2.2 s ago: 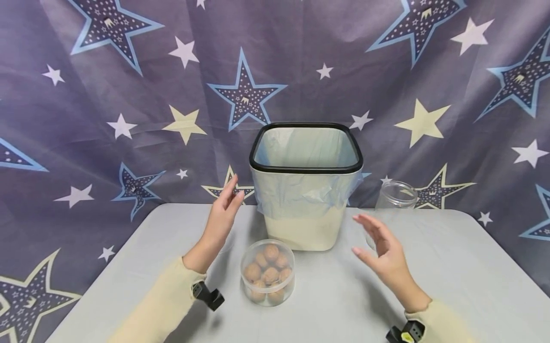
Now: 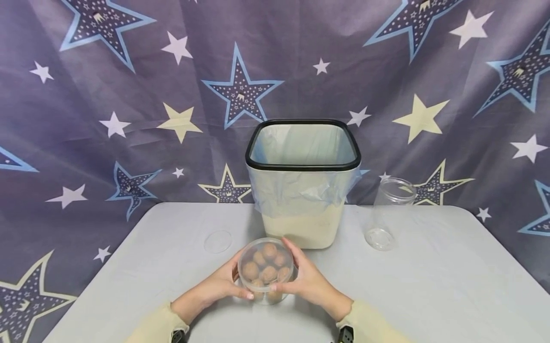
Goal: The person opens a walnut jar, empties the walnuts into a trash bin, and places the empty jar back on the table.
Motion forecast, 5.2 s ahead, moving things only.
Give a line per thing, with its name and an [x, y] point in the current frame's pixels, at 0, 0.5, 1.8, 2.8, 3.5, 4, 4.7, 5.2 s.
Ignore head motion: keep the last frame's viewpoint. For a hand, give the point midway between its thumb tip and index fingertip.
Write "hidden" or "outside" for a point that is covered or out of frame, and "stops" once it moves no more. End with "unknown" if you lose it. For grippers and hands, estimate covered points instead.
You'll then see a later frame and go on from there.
clear plastic jar of walnuts: [266, 273] [267, 273] [267, 271] [281, 266] [299, 257] [304, 251] stops
large translucent round jar lid: [266, 264] [267, 263] [267, 261] [284, 254] [304, 244] [310, 241] stops
left hand: [249, 266] [251, 268] [252, 266] [267, 258] [286, 248] [292, 244] stops
right hand: [273, 259] [272, 262] [273, 259] [291, 252] [314, 243] [318, 239] [311, 238] [312, 241]

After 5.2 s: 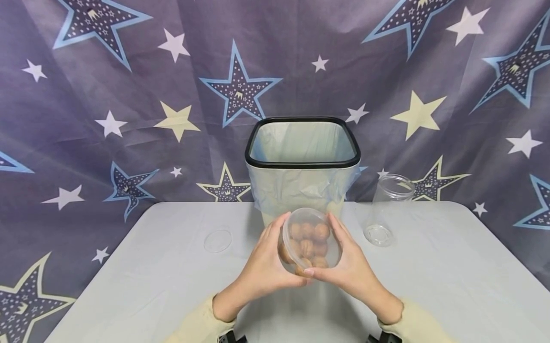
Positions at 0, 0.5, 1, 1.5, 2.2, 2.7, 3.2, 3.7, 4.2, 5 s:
large translucent round jar lid: [311, 240] [312, 245] [311, 247] [314, 252] [310, 246] [306, 237] [307, 239] stops

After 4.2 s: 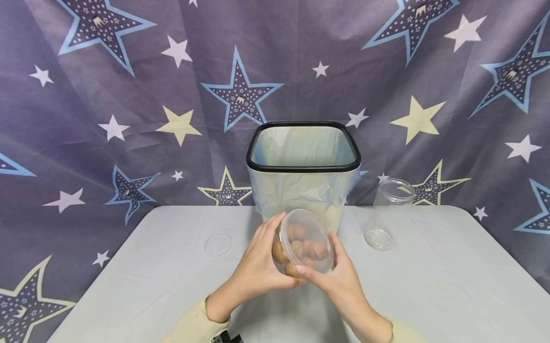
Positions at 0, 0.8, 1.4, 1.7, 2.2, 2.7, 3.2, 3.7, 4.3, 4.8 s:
clear plastic jar of walnuts: [300, 250] [299, 252] [299, 254] [298, 256] [302, 263] [300, 255] [298, 249] [297, 248] [298, 249] [300, 253]
right hand: [310, 246] [312, 248] [313, 246] [314, 246] [318, 246] [323, 234] [317, 240] stops

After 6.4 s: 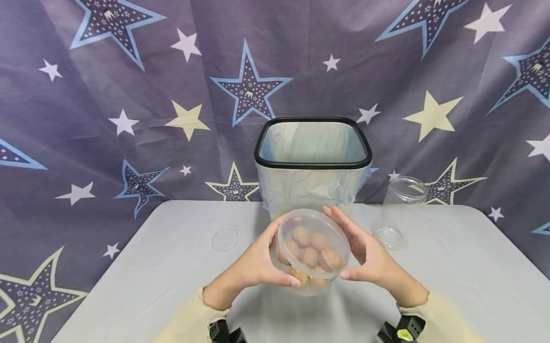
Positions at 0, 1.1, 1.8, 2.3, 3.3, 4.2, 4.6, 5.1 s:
right hand: [329, 236] [319, 242] [321, 244] [325, 244] [332, 242] [320, 251] [316, 249] [314, 248]

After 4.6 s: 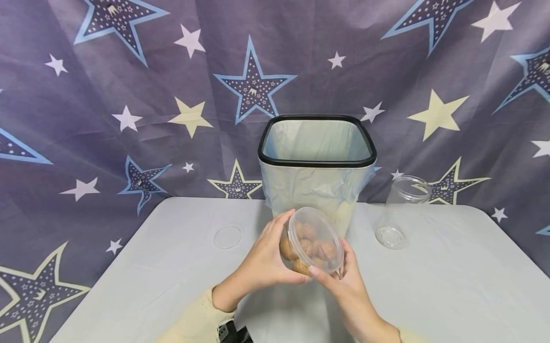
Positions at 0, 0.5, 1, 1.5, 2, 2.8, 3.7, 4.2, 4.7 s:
clear plastic jar of walnuts: [308, 248] [309, 249] [309, 249] [308, 253] [309, 255] [307, 253] [288, 248] [284, 248] [282, 247]
large translucent round jar lid: [316, 241] [316, 241] [317, 243] [317, 245] [317, 246] [330, 247] [364, 250] [360, 271] [360, 277]
left hand: [296, 242] [296, 242] [298, 244] [296, 246] [296, 247] [294, 244] [275, 241] [271, 242] [268, 241]
right hand: [319, 248] [317, 246] [321, 247] [324, 246] [326, 245] [339, 248] [368, 254] [366, 262] [365, 270]

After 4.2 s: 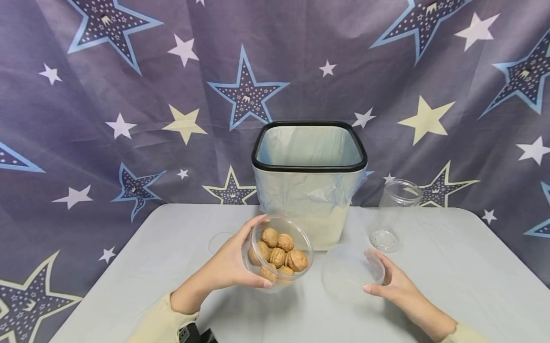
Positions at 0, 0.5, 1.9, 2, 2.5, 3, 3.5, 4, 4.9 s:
clear plastic jar of walnuts: [278, 252] [276, 252] [245, 217] [243, 214] [231, 194] [219, 165] [227, 132] [240, 112] [253, 103]
large translucent round jar lid: [353, 274] [354, 280] [345, 286] stops
left hand: [264, 247] [262, 246] [230, 211] [228, 209] [216, 191] [205, 160] [213, 125] [225, 107] [243, 102]
right hand: [360, 265] [358, 273] [360, 215] [364, 202] [359, 150] [346, 139] [348, 143] stops

